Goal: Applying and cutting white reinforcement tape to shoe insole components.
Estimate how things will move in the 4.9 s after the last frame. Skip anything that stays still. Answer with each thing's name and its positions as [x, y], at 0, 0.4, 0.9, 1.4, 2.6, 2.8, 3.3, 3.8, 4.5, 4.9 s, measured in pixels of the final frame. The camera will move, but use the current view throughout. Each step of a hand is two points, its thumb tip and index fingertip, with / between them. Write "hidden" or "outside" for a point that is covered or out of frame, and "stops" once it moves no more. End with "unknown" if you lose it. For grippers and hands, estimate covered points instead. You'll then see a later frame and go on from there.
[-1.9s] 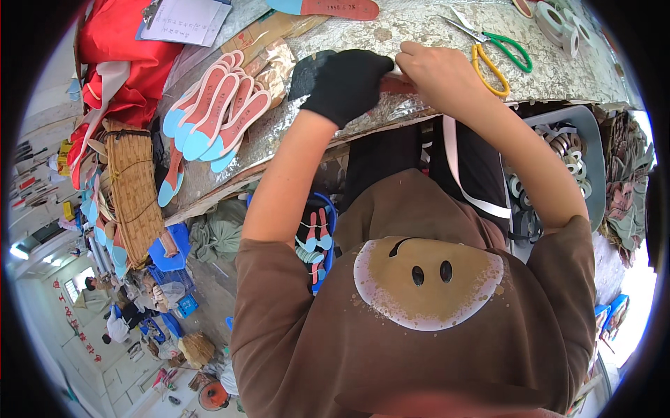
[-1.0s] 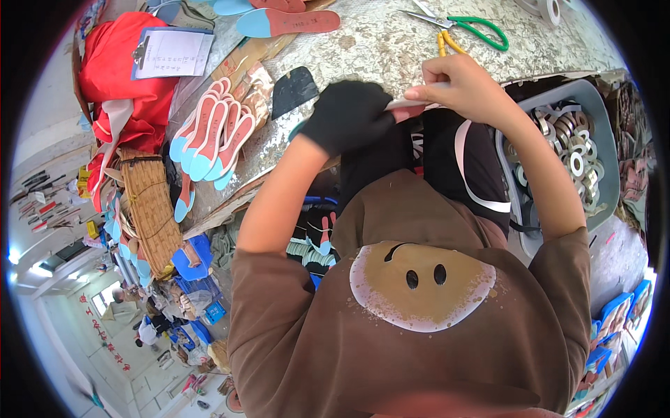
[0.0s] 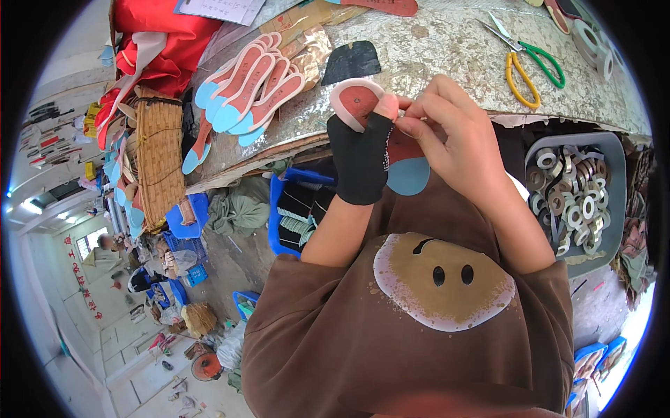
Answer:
red insole with blue toe: [383, 131] [389, 134] [374, 137] [357, 140] [326, 134] [376, 172] [314, 152] [338, 120] [347, 115] [269, 86]
scissors with green and yellow handles: [519, 56] [519, 56] [519, 56] [519, 56] [416, 175] [418, 168] [432, 181] [484, 56] stops
white tape strip: [410, 113] [411, 132] [423, 130] [430, 176] [457, 147] stops
left hand: [387, 96]/[395, 93] [388, 105]/[391, 105] [412, 120]/[395, 103] [351, 163]/[374, 127] [349, 110]/[342, 106] [381, 141]/[374, 124] [356, 144]/[359, 140] [346, 107]/[348, 106] [334, 109]/[355, 110] [350, 20]/outside
right hand: [407, 124]/[417, 115] [424, 141]/[437, 139] [433, 132]/[439, 134] [464, 162]/[466, 157] [406, 211]/[409, 163] [405, 192]/[412, 153] [428, 206]/[427, 170] [425, 155]/[409, 136] [416, 145]/[420, 142] [493, 78]/[494, 48]

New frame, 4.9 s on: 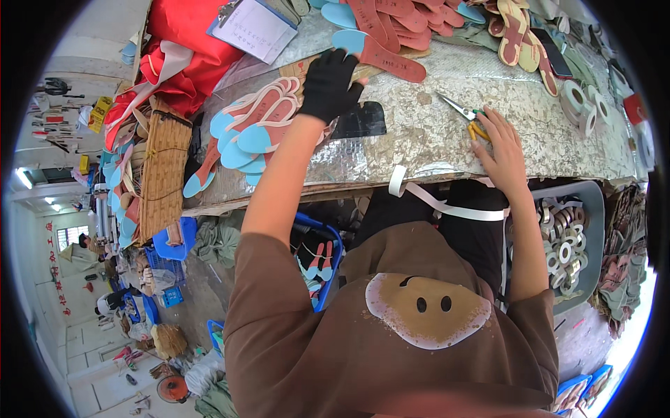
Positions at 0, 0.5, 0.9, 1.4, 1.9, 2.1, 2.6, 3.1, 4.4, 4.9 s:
red insole with blue toe: [381, 57] [373, 58] [372, 74] [419, 143] [411, 143] [409, 143] [414, 144] [416, 142] [435, 152] [422, 196]
scissors with green and yellow handles: [474, 118] [493, 108] stops
white tape strip: [445, 208] [445, 208] [471, 214] [447, 183] [447, 184] [448, 184] [456, 182] [457, 191] [494, 187] [451, 175]
left hand: [362, 78]/[353, 57] [353, 52]/[343, 29] [345, 70]/[334, 65] [392, 132]/[393, 115] [392, 135]/[390, 106] [394, 133]/[391, 108] [396, 129]/[393, 125] [410, 130]/[416, 121] [452, 150]/[446, 142] [412, 182]/[407, 181]
right hand: [481, 141]/[484, 114] [457, 156]/[460, 147] [405, 192]/[410, 186] [413, 111]/[415, 105] [405, 121]/[399, 115] [406, 122]/[400, 115] [418, 126]/[422, 123] [429, 128]/[434, 125] [467, 148]/[474, 142] [464, 177]/[466, 179]

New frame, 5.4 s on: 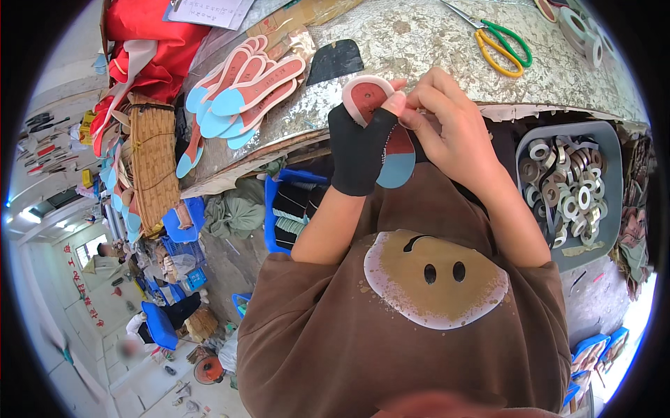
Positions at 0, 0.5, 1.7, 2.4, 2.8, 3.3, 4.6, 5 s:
red insole with blue toe: [383, 127] [386, 132] [392, 134] [324, 101] [381, 155] [370, 136] [239, 77] [243, 96]
scissors with green and yellow handles: [487, 34] [487, 34] [487, 34] [487, 91] [443, 177] [468, 171] [506, 31] [506, 31]
white tape strip: [410, 104] [401, 125] [441, 163] [403, 138] [422, 119] [435, 113] [443, 128] [437, 138]
left hand: [389, 94]/[395, 85] [379, 102]/[380, 101] [396, 142]/[402, 141] [349, 112]/[348, 101] [392, 126]/[391, 106] [409, 134]/[397, 121] [294, 74]/[275, 65] [265, 92]/[243, 80]
right hand: [404, 113]/[411, 106] [413, 134]/[423, 134] [470, 126]/[476, 113] [493, 114]/[494, 78] [437, 203]/[430, 154] [462, 191]/[455, 162] [444, 139]/[449, 141] [511, 134]/[514, 138]

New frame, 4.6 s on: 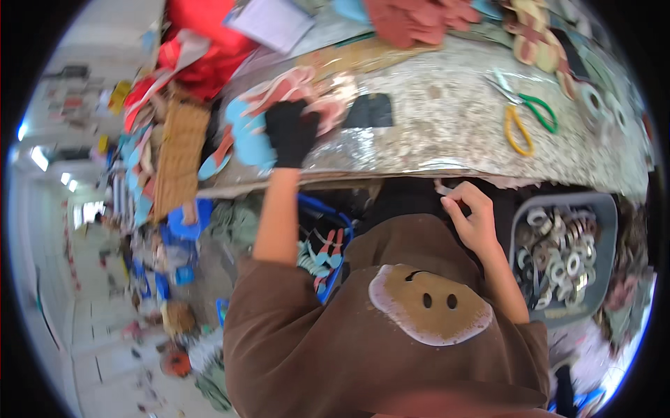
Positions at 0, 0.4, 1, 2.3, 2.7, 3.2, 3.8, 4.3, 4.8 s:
red insole with blue toe: [274, 113] [271, 127] [267, 117] stops
white tape roll: hidden [593, 117] [593, 117] [593, 117] [593, 117] [595, 115] [515, 164] [486, 155] [498, 167]
left hand: [321, 120]/[306, 107] [290, 127]/[272, 111] [336, 155]/[318, 126] [387, 158]/[374, 132] [388, 159]/[377, 133] [405, 167]/[393, 134] [521, 186]/[508, 130] [492, 176]/[474, 130] [497, 186]/[489, 139]
right hand: [441, 201]/[445, 203] [502, 200]/[504, 203] [622, 147]/[629, 146] [530, 210]/[538, 205] [496, 304]/[499, 305] [587, 117]/[602, 113] [522, 187]/[526, 174] [504, 185]/[508, 176] [519, 188]/[524, 185]

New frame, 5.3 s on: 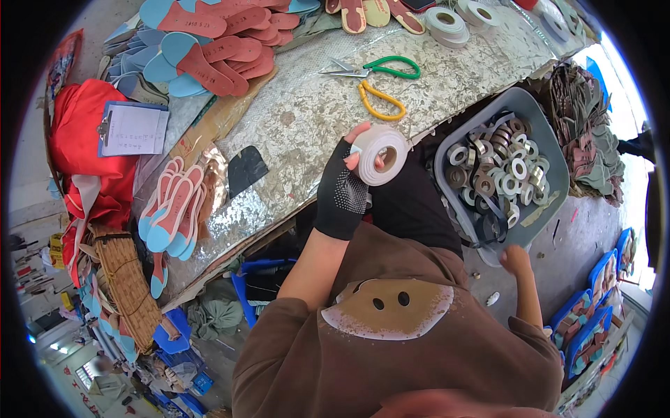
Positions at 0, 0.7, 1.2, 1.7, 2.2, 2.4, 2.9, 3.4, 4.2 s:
scissors with green and yellow handles: [370, 77] [370, 77] [370, 77] [370, 77] [370, 77] [370, 77] [370, 77] [370, 77] [411, 169]
white tape roll: [380, 156] [416, 157] [445, 171] [550, 49] [531, 27] stops
white tape strip: hidden hidden [398, 169] [485, 106] [478, 118] [450, 158] [355, 247] [382, 241] [390, 246]
left hand: [357, 156]/[367, 127] [382, 165]/[384, 160] [335, 148]/[330, 153] [406, 153]/[404, 155] [416, 162]/[414, 163] [320, 202]/[320, 206] [299, 230]/[296, 214] [332, 223]/[342, 217] [324, 206]/[338, 211]
right hand: [502, 245]/[507, 250] [425, 163]/[431, 148] [445, 193]/[452, 169] [549, 55]/[550, 43] [529, 51]/[529, 35] [530, 135]/[534, 123] [357, 215]/[347, 194] [326, 158]/[326, 150] [408, 191]/[399, 141]

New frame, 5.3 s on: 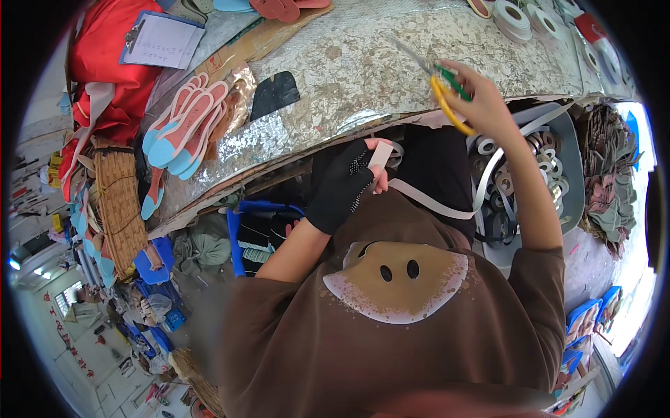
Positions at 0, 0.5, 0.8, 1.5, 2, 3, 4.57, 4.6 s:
red insole with blue toe: [270, 6] [270, 6] [270, 6] [270, 6] outside [338, 98] stops
scissors with green and yellow handles: [438, 82] [423, 47] stops
white tape strip: [434, 205] [399, 195] [395, 194] [415, 149] [420, 145] [387, 128] [419, 145] [420, 146]
left hand: [378, 168]/[385, 150] [348, 154]/[349, 145] [340, 147]/[349, 146] [334, 35]/[320, 32] outside [301, 100]/[300, 87] [322, 91]/[333, 81] [323, 91]/[333, 82]
right hand: [440, 96]/[443, 66] [391, 167]/[396, 161] [387, 150]/[391, 145] [376, 89]/[382, 97] [381, 78]/[390, 86] [300, 78]/[302, 76] [349, 87]/[348, 81] [352, 88]/[350, 82]

